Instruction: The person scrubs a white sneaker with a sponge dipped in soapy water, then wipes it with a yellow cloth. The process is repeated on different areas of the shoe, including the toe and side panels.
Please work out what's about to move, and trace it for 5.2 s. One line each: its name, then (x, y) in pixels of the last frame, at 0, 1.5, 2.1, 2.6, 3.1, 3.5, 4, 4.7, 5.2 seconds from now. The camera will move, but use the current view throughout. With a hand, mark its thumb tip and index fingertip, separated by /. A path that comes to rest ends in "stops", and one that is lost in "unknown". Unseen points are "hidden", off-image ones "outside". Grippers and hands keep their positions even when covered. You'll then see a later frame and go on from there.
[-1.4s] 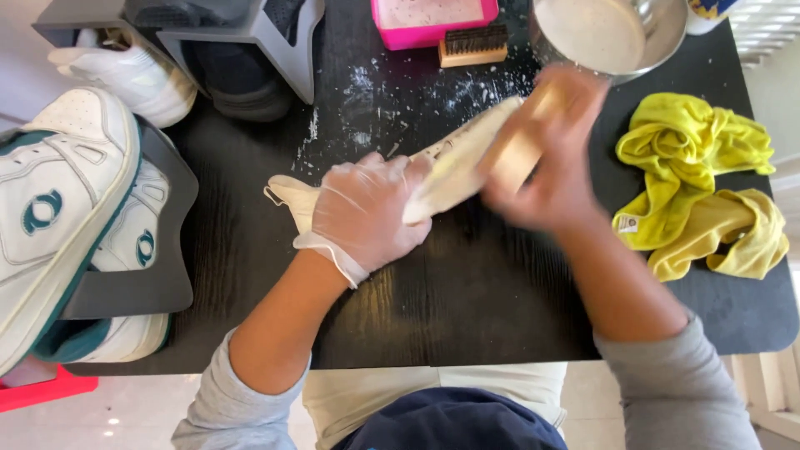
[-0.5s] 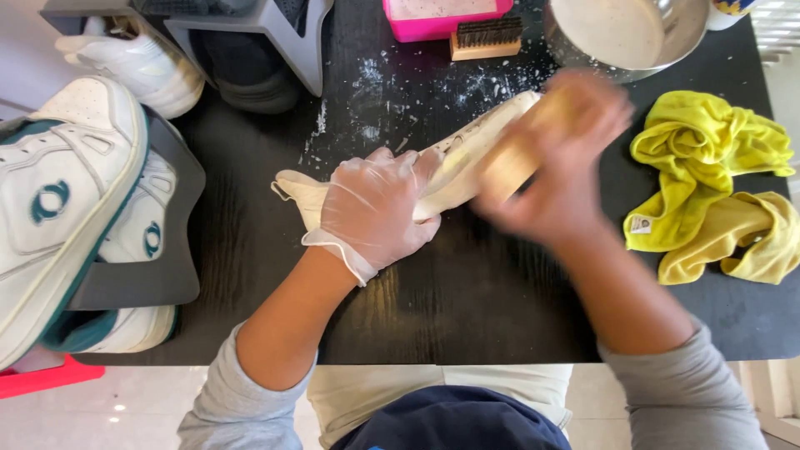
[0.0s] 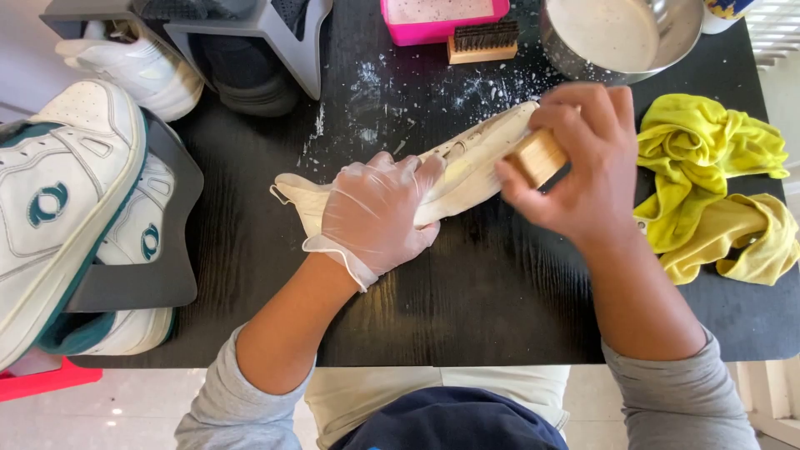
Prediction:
wooden brush with blue bristles: (545, 153) (506, 172) (564, 149) (563, 145) (472, 206) (523, 168) (516, 164) (561, 157) (541, 178)
left hand: (435, 223)/(426, 170) (430, 218)/(419, 170) (432, 221)/(425, 172) (430, 222)/(424, 174) (423, 215)/(413, 154) (424, 221)/(413, 165) (423, 223)/(411, 166) (427, 227)/(420, 168) (426, 224)/(420, 174)
right hand: (496, 168)/(527, 133) (471, 185)/(483, 164) (518, 150)/(529, 128) (527, 150)/(525, 124) (434, 224)/(446, 192) (472, 168)/(485, 157) (462, 182)/(471, 169) (515, 154)/(520, 133) (499, 172)/(503, 150)

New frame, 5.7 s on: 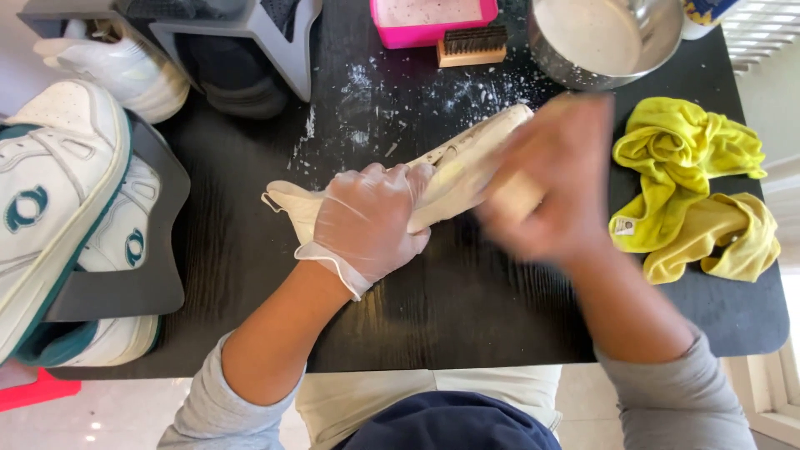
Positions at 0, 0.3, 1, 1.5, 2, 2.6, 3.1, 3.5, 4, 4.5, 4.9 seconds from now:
white sneaker: (422, 185) (421, 179) (423, 179) (421, 177) (418, 190) (417, 197) (430, 194) (431, 206) (410, 201) (401, 175) (401, 194)
wooden brush with blue bristles: (521, 191) (559, 105) (472, 199) (479, 190) (594, 177) (574, 221) stops
pale yellow cloth: (716, 235) (716, 235) (716, 235) (716, 235) (716, 235) (716, 235) outside (574, 123) (489, 154) (417, 209) (565, 103)
left hand: (423, 226)/(415, 176) (422, 224)/(415, 166) (423, 224)/(420, 172) (422, 222)/(423, 170) (423, 234)/(412, 176) (422, 237)/(407, 178) (431, 242)/(422, 171) (436, 255)/(442, 172) (430, 243)/(422, 180) (404, 233)/(406, 152) (415, 246)/(414, 165)
right hand: (488, 186)/(491, 169) (521, 112)/(531, 92) (438, 227)/(446, 204) (446, 205)/(450, 187) (647, 170)/(614, 164) (704, 232)/(774, 214) outside (607, 112)/(574, 103) (493, 168)/(479, 133) (420, 227)/(403, 212) (620, 84)/(589, 66)

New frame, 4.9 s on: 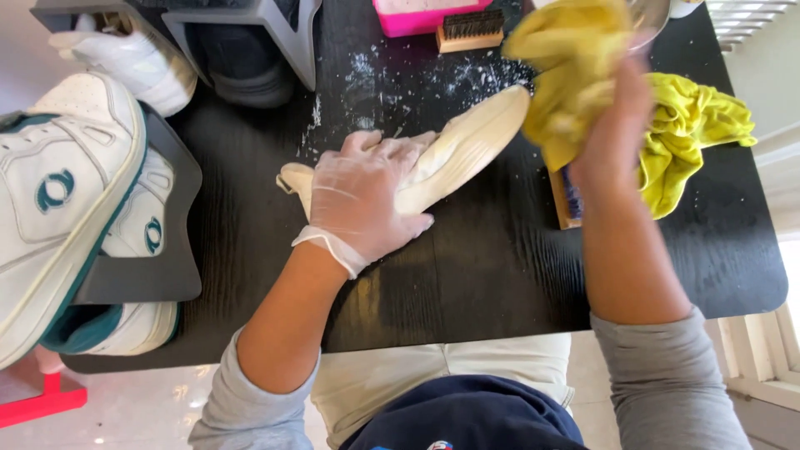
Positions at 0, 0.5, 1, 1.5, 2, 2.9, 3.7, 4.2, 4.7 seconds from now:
white sneaker: (412, 172) (424, 179) (420, 151) (424, 175) (423, 175) (424, 176) (421, 181) (412, 183) (413, 185)
pale yellow cloth: (569, 72) (496, 125) (426, 176) (651, 96) (668, 74) (612, 104) (532, 136) (479, 157) (481, 163)
left hand: (429, 223)/(424, 144) (426, 223)/(434, 150) (418, 199)/(401, 142) (426, 223)/(428, 151) (425, 222)/(427, 150) (426, 221)/(432, 146) (427, 223)/(433, 148) (424, 216)/(406, 161) (425, 216)/(412, 159)
right hand: (622, 47)/(589, 38) (511, 142)/(501, 115) (422, 216)/(410, 186) (765, 41)/(733, 48) (755, 44)/(671, 40) (640, 84)/(651, 30) unknown

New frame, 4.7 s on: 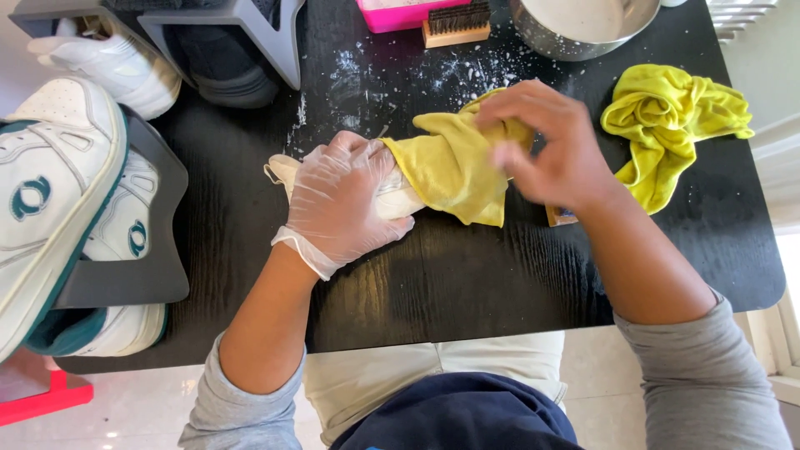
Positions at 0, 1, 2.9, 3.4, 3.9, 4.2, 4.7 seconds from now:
white sneaker: (394, 185) (395, 173) (408, 180) (410, 184) (414, 188) (404, 116) (430, 102)
pale yellow cloth: (456, 162) (481, 138) hidden (716, 176) (718, 200) stops
left hand: (407, 216)/(392, 158) (402, 215)/(392, 153) (410, 227)/(394, 162) (413, 227)/(397, 162) (408, 230)/(400, 176) (402, 179)/(380, 109) (413, 147)/(401, 108)
right hand: (486, 161)/(472, 119) (508, 102)/(489, 83) unknown

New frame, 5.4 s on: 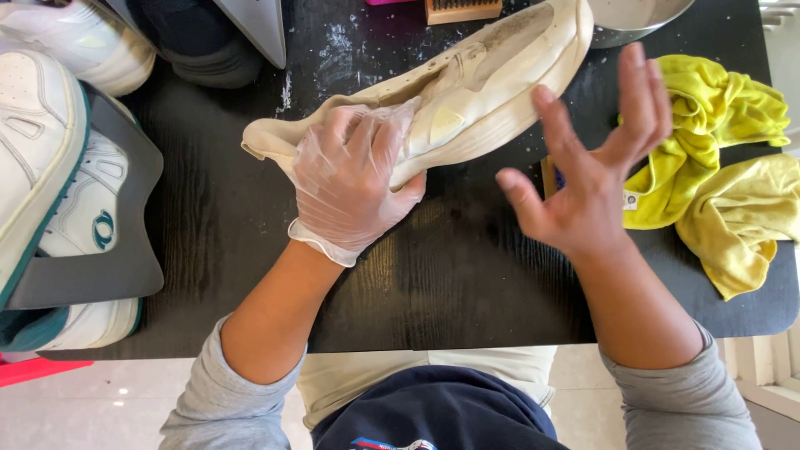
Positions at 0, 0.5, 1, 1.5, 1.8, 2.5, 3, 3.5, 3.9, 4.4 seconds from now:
white sneaker: (431, 115) (454, 134) (455, 134) (459, 129) (444, 130) (413, 121) (417, 127) (427, 120) (425, 128) (404, 124)
wooden brush with blue bristles: (551, 177) (551, 177) (551, 177) (551, 177) (551, 177) (551, 177) (551, 177) (551, 177) (567, 190) (634, 76)
left hand: (409, 158)/(405, 107) (429, 174)/(433, 119) (450, 181)/(439, 108) (403, 165)/(349, 125) (395, 148)/(308, 164) (376, 127)/(302, 157) (354, 118)/(338, 167) (350, 121)/(327, 167) (352, 124)/(348, 152) (356, 117)/(333, 151)
right hand: (503, 177)/(526, 97) (554, 179)/(630, 39) (516, 164)/(634, 43) (521, 147)/(599, 49) (540, 135)/(585, 50) (578, 117)/(571, 106) (424, 262)/(420, 194) (637, 185)/(660, 137) (543, 227)/(590, 203) (666, 70)/(684, 59)

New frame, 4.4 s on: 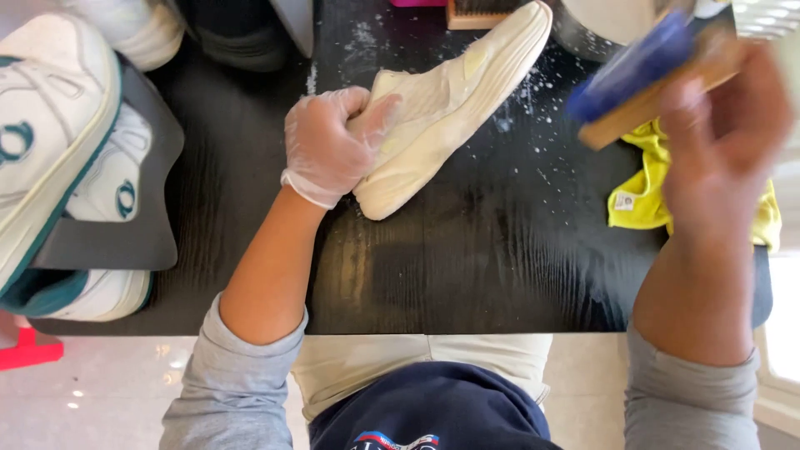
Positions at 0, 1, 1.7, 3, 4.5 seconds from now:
wooden brush with blue bristles: (650, 81) outside outside outside outside
left hand: (394, 103)/(366, 134) (381, 97)/(343, 132) (382, 94)/(341, 130) (384, 97)/(344, 136) (383, 99)/(354, 135)
right hand: (680, 76)/(694, 69) (595, 11)/outside (593, 6)/outside (592, 3)/outside outside

